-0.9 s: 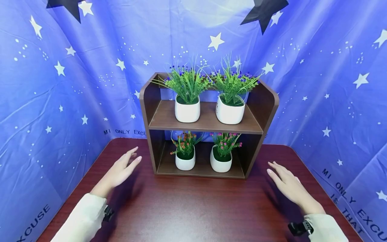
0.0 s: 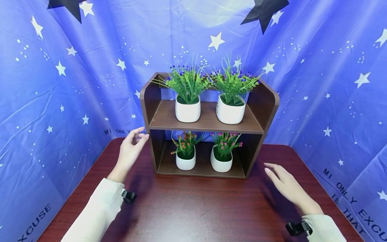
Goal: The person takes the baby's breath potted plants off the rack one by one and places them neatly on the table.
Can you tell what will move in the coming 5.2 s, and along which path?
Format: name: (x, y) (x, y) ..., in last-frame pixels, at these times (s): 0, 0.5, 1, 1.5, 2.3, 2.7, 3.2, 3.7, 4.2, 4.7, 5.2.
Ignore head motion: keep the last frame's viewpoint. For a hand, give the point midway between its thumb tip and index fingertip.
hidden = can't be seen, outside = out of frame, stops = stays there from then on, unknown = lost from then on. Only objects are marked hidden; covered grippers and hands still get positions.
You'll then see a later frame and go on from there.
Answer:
left hand: (148, 132) (151, 121) stops
right hand: (269, 167) (264, 167) (260, 165) (256, 156) (248, 131) (246, 119) (245, 106) (241, 101) (238, 100) stops

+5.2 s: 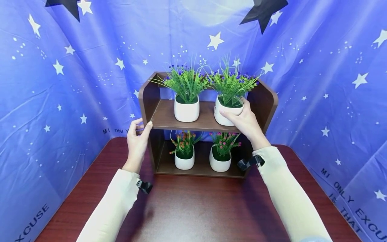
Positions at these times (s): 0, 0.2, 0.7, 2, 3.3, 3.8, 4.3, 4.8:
purple-flowered plant in white pot: (229, 101) (230, 102) (235, 106) (249, 120) (271, 138) (282, 149) (288, 162) (283, 172)
right hand: (236, 102) (237, 104) (242, 109) (256, 126) (277, 143) (287, 157) (292, 167) (288, 177)

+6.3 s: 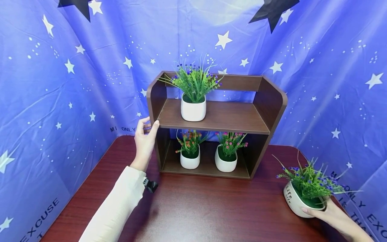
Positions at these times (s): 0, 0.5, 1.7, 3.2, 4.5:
right hand: (318, 194) (319, 191) (334, 170) (285, 152) (228, 126)

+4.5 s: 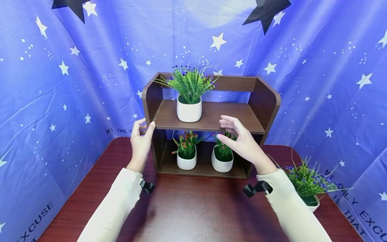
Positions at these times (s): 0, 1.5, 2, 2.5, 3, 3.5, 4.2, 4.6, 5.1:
purple-flowered plant in white pot: (189, 98) (189, 98) (189, 98) (189, 99) (188, 100) (188, 103) (194, 109) (196, 116) (206, 124)
right hand: (223, 126) (198, 103) (194, 98) (193, 100) (193, 102) (193, 104) (198, 112) (199, 122) (209, 130)

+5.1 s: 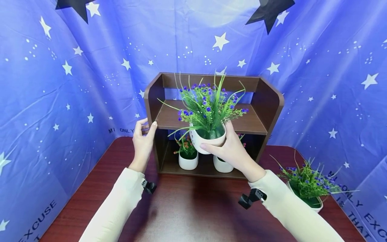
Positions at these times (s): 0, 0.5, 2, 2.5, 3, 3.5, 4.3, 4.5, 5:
purple-flowered plant in white pot: (209, 124) (224, 134) (252, 174) (257, 183) (260, 187) stops
right hand: (212, 130) (228, 140) (255, 184) (259, 187) (261, 191) (264, 198) (264, 197) (266, 200) (279, 183)

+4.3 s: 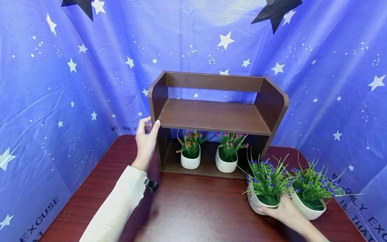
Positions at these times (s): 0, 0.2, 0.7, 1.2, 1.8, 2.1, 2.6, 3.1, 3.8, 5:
left hand: (158, 120) (158, 120) (158, 120) (158, 120) (158, 120) (158, 120) (157, 120) (157, 120) (156, 121) (195, 149)
right hand: (267, 198) (269, 201) (282, 185) (286, 168) (281, 149) (281, 137) (276, 125) stops

